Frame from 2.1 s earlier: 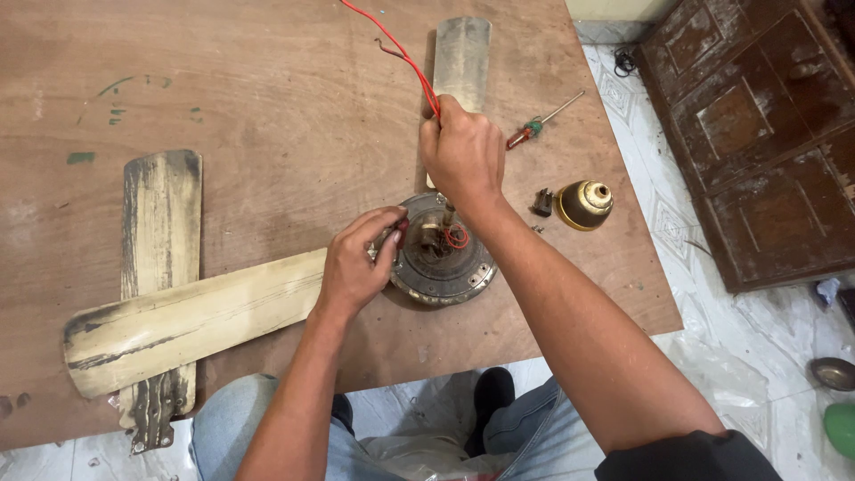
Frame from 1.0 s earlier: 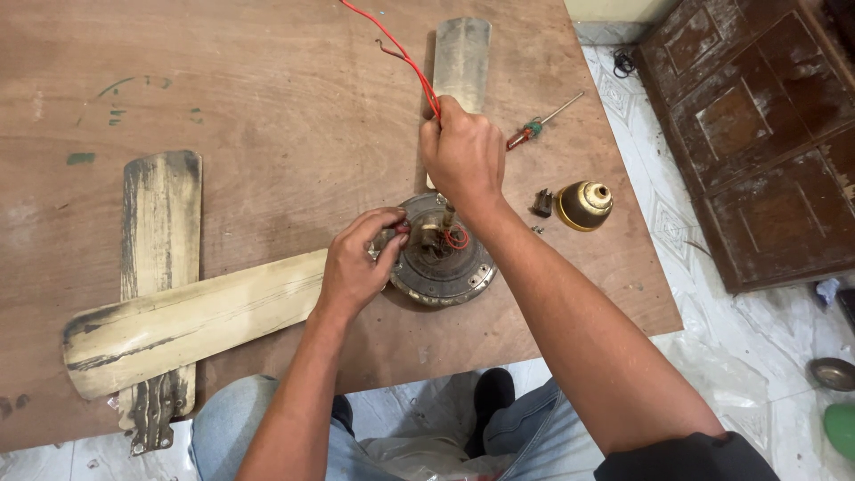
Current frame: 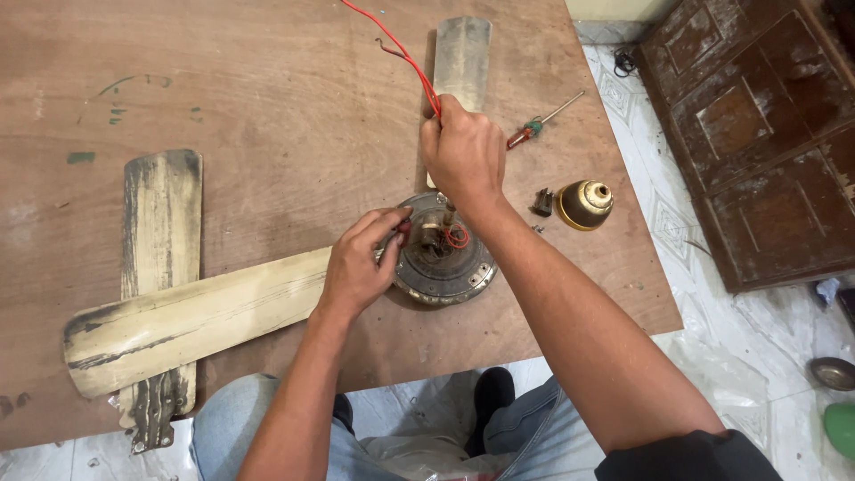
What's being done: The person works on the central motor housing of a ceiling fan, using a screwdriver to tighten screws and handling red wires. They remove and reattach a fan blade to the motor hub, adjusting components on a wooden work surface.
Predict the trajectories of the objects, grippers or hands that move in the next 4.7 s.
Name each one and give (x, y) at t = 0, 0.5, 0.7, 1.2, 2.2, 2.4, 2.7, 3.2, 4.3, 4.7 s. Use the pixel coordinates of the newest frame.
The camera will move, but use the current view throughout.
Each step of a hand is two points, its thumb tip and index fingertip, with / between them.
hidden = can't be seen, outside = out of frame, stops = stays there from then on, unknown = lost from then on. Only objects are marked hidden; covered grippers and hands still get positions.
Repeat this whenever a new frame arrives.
left hand: (396, 239)/(405, 209) (402, 239)/(406, 205) (405, 239)/(408, 210) (405, 237)/(400, 212) (405, 239)/(401, 212) (404, 238)/(404, 206) (399, 237)/(405, 208) (406, 242)/(398, 210) (413, 249)/(401, 226) (415, 252)/(396, 236)

